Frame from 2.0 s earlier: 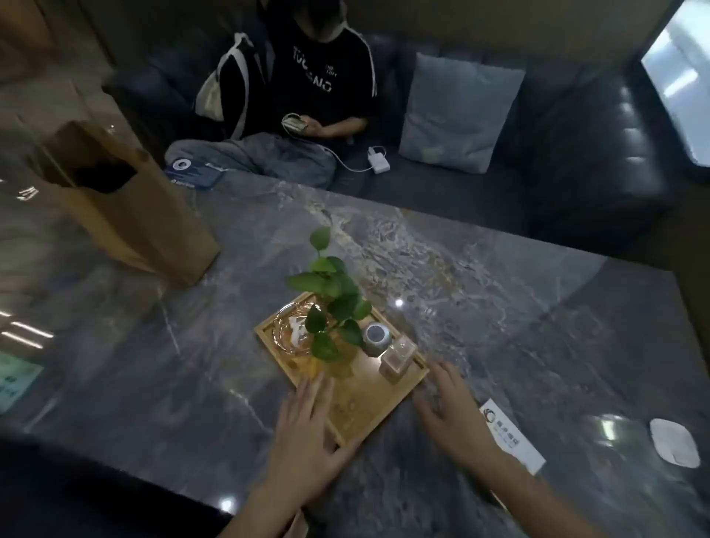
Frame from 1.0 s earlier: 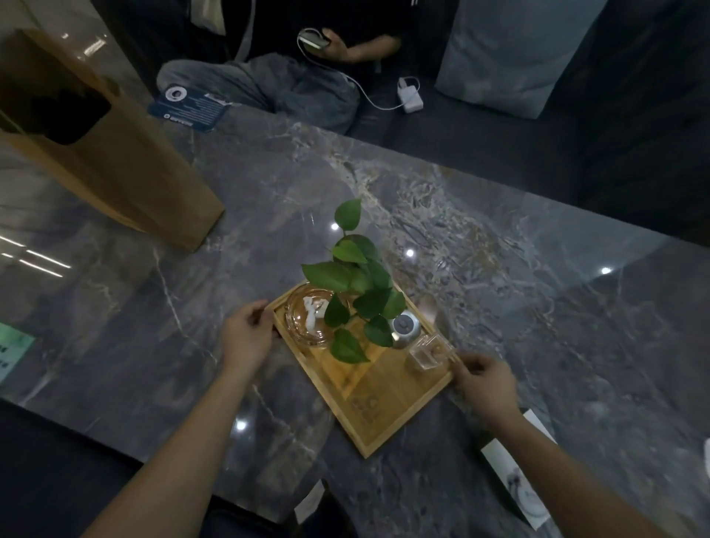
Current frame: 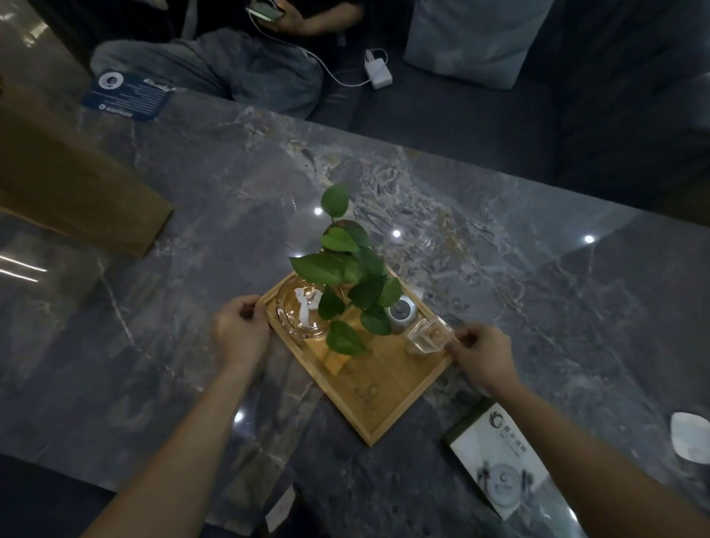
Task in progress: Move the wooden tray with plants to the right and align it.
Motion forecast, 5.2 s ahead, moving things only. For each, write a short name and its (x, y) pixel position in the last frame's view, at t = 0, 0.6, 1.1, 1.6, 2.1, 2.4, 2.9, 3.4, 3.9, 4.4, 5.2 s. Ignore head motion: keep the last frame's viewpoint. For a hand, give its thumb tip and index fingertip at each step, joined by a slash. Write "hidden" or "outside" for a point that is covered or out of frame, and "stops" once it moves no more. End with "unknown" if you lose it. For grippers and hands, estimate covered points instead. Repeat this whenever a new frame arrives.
wooden tray with plant and small items: (359, 345) (420, 329) (479, 318) (513, 316) (579, 321) (593, 323) (586, 322) (594, 323) (602, 324) (624, 321) (656, 313)
left hand: (264, 305)/(269, 303) (317, 295)/(323, 292) (377, 286)/(380, 286) (408, 284)/(406, 284) (472, 283)/(469, 278) (480, 282)/(476, 277) (529, 336)/(521, 331) (578, 375)/(566, 370) (577, 374)/(572, 371) (576, 360)/(570, 351) (572, 332)/(576, 332)
right hand: (447, 340)/(448, 345) (502, 322)/(504, 331) (559, 311)/(560, 321) (586, 309)/(589, 319) (656, 324)/(657, 336) (666, 326)/(670, 334) (664, 325)/(680, 331) (658, 321)/(668, 325) (666, 327)/(677, 330) (678, 353)/(682, 356) (686, 383)/(689, 387)

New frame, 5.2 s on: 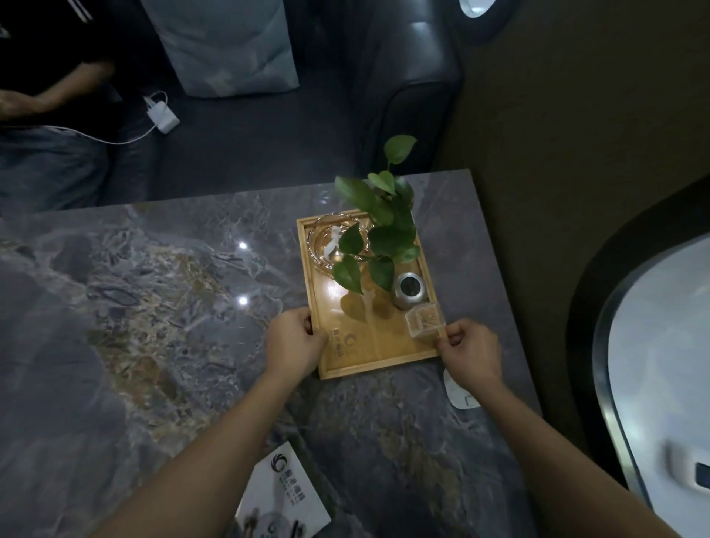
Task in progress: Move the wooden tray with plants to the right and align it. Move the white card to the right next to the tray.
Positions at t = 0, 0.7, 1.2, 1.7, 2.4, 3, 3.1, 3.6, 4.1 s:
wooden tray with plant and small items: (369, 289) (373, 289) (400, 289) (422, 290) (426, 289) (449, 285) (455, 284) stops
left hand: (321, 333)/(325, 331) (328, 348)/(329, 335) (359, 346)/(358, 330) (379, 347)/(378, 326) (383, 344)/(373, 323) (405, 338)/(402, 320) (408, 335)/(407, 320) (411, 334)/(409, 320) (400, 398)/(376, 346)
right hand: (439, 336)/(441, 340) (441, 336)/(444, 339) (474, 334)/(471, 334) (492, 339)/(489, 337) (458, 399)/(452, 359) (473, 391)/(476, 355) (476, 391)/(479, 354) (472, 393)/(478, 352) (438, 427)/(455, 366)

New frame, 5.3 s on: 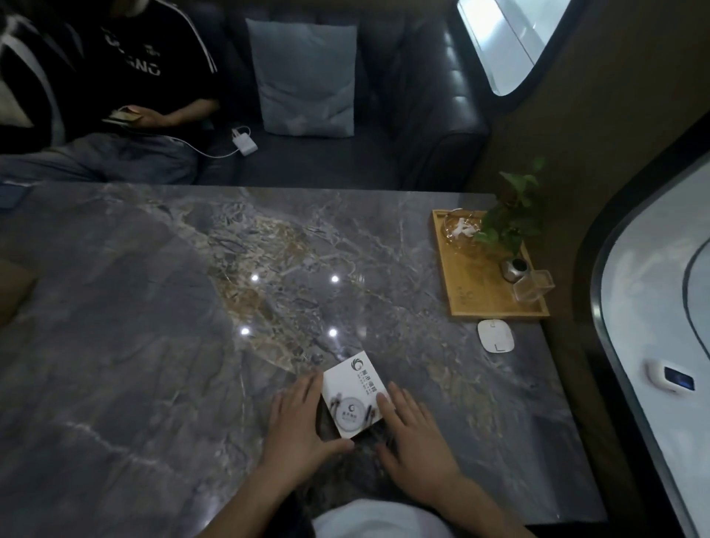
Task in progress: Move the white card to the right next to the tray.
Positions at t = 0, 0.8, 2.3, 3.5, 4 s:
white printed card box: (355, 394) (357, 395) (494, 397) (550, 376) (554, 375)
left hand: (356, 442)/(319, 366) (360, 433)/(335, 368) (508, 442)/(487, 376) (566, 407)/(528, 338) (557, 399)/(524, 333)
right hand: (378, 440)/(379, 389) (384, 438)/(378, 393) (520, 444)/(515, 405) (551, 412)/(555, 379) (550, 404)/(548, 376)

